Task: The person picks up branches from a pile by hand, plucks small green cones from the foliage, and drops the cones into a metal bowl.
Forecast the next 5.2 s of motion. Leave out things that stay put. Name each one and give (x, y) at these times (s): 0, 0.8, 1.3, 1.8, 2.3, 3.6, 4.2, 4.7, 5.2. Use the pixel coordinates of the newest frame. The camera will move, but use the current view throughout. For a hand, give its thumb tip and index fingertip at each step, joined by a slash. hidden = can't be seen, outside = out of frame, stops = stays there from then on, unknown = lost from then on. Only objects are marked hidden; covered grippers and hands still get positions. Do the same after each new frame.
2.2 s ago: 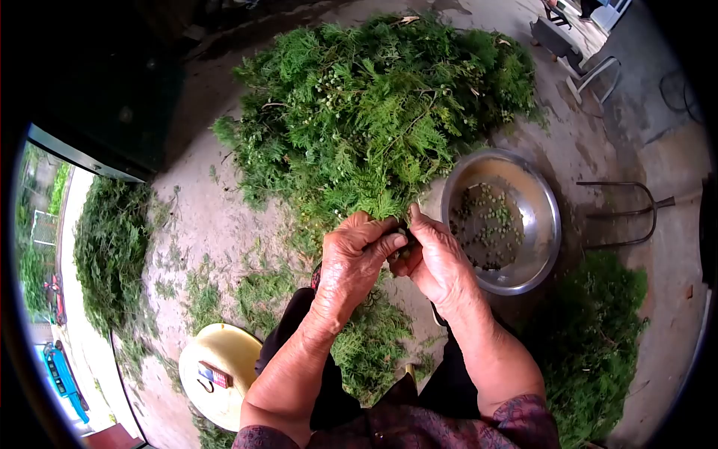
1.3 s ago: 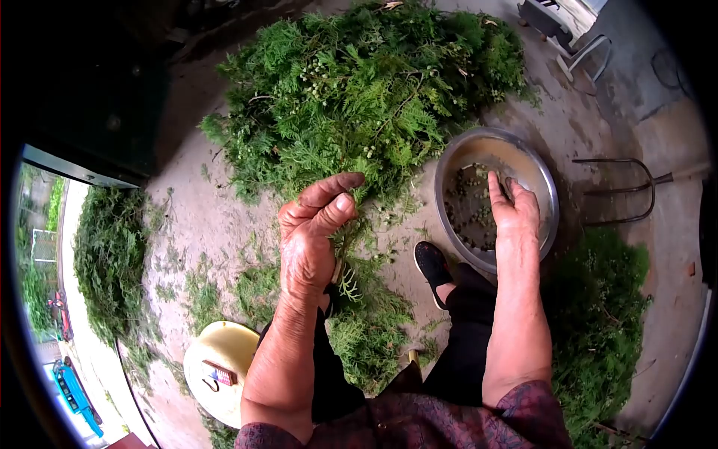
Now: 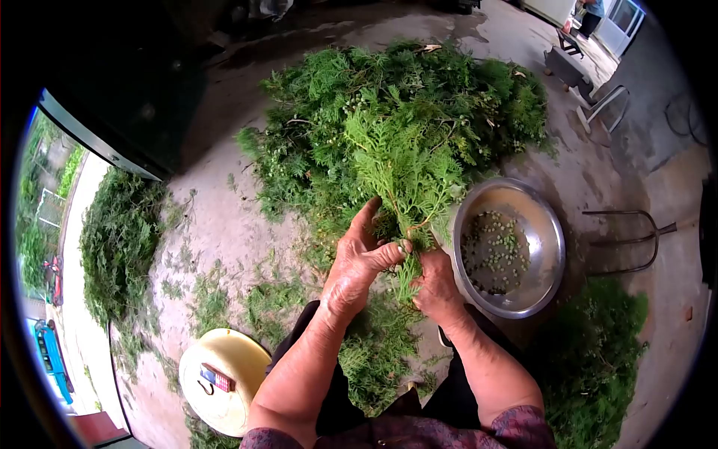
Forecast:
large light-green cypress branch: (404, 185) (368, 206) (398, 217) (397, 216) (404, 214) (427, 200) (379, 308) (239, 409) hidden
left hand: (411, 242)/(381, 201) (380, 228)/(376, 218) (409, 241)/(407, 233) (409, 246)/(407, 234) (414, 251)/(411, 233) (322, 236)/(340, 227) (389, 396)/(399, 390) (220, 412)/(232, 416) (155, 395)/(158, 386)
right hand: (403, 268)/(396, 238) (421, 236)/(421, 220) (422, 234)/(430, 222) (428, 233)/(429, 211) (440, 227)/(450, 220) (454, 261)/(453, 265) (404, 375)/(396, 369) (383, 388)/(381, 384) (367, 407)/(362, 395)

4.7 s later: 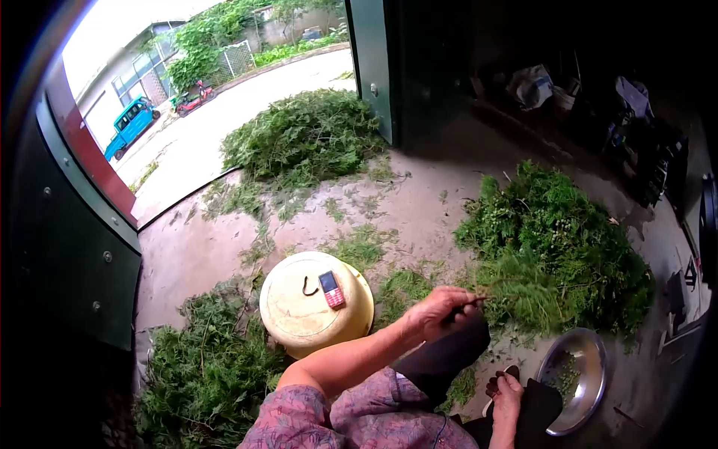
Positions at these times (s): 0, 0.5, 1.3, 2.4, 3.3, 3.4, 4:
left hand: (474, 294)/(476, 302) (331, 245)/(340, 245) (528, 286)/(532, 287) (511, 259)/(514, 261) (518, 265)/(521, 271) stops
right hand: (502, 375)/(498, 373) (482, 382)/(482, 373) (553, 393)/(554, 387) (491, 359)/(499, 356) (490, 350)/(493, 346) (500, 348)/(504, 345) (546, 345)/(549, 338)

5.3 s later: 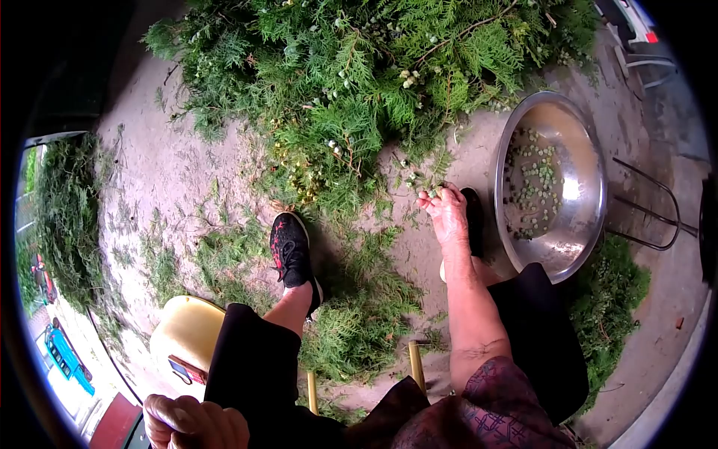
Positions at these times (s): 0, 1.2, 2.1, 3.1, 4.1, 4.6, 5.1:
left hand: (175, 435)/(188, 427) (158, 422)/(186, 444) (129, 403)/(184, 441) (178, 424)/(190, 438) (170, 421)/(186, 428) (175, 431)/(187, 434) (171, 438)/(184, 417)
right hand: (439, 187)/(437, 185) (423, 206)/(421, 207) (410, 184)/(418, 177) (506, 171)/(512, 159) (401, 190)/(404, 179) (504, 172)/(513, 155) (346, 176)/(348, 175)

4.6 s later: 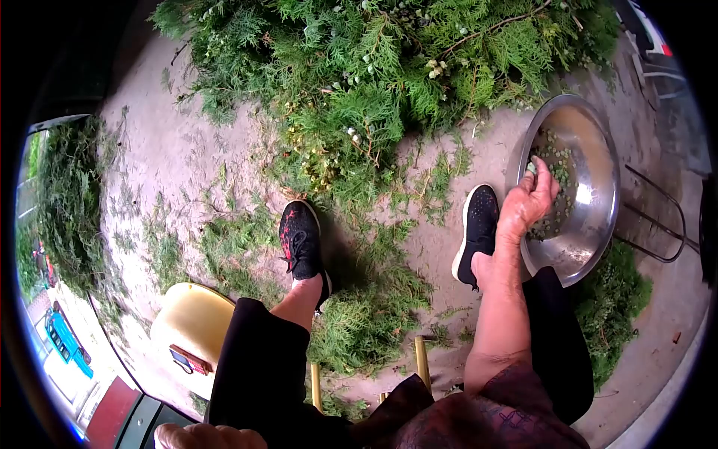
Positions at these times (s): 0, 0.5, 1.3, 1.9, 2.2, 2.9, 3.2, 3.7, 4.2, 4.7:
right hand: (529, 175)/(539, 157) (363, 165)/(365, 165) outside unknown

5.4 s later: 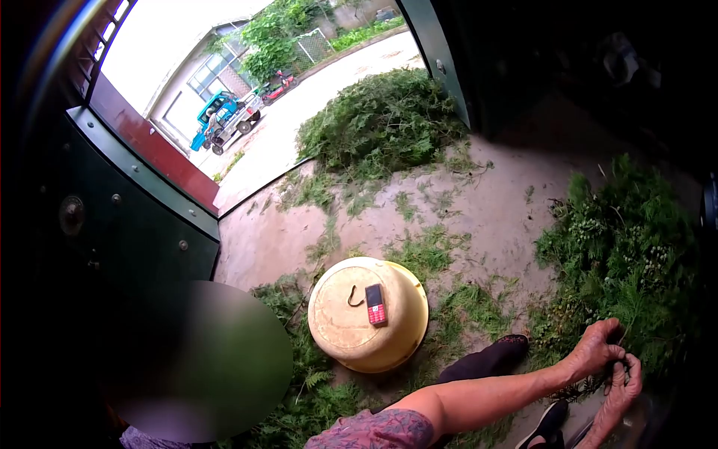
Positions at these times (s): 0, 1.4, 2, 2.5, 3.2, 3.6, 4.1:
small cypress branch with pale cones: (637, 326) (636, 347) (644, 355) (645, 360) (643, 367) (638, 373) (632, 359)
left hand: (615, 353)/(616, 338) (618, 354)/(625, 338) (621, 382)/(637, 354) (625, 383)/(633, 365) (629, 380)/(628, 379) (634, 371)/(627, 372) (621, 345)/(622, 364)

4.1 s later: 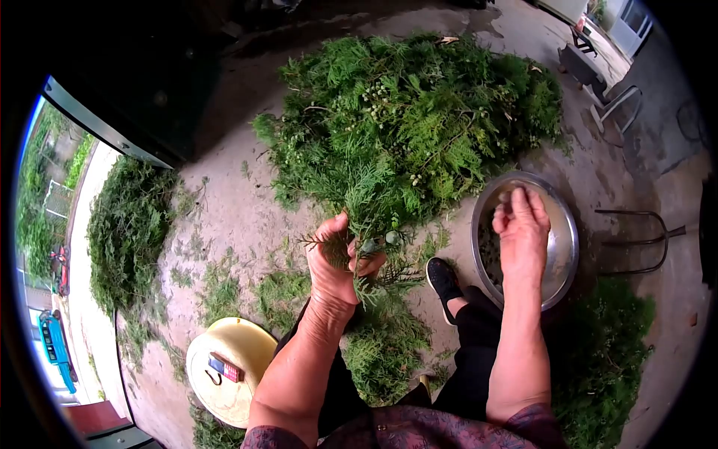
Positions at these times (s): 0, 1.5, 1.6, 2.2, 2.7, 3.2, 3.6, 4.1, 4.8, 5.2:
small cypress branch with pale cones: (366, 213) (391, 227) (393, 226) (368, 234) (370, 203) (374, 197) (362, 205) hidden hidden hidden
left hand: (333, 221)/(354, 231) (376, 233)/(380, 242) (386, 234)/(389, 241) (348, 227)/(366, 233) (358, 212)/(367, 212) (324, 215)/(311, 216) (358, 319)/(355, 317) (348, 340)/(347, 337) (356, 339)/(355, 323) (341, 332)/(344, 306)
right hand: (521, 191)/(514, 186) (408, 237)/(406, 220) (406, 240)/(405, 225) (525, 210)/(520, 204) (513, 202)/(510, 196) (413, 230)/(414, 224) (385, 265)/(387, 259) (343, 209)/(343, 204) (393, 249)/(394, 246) (347, 241)/(347, 232)

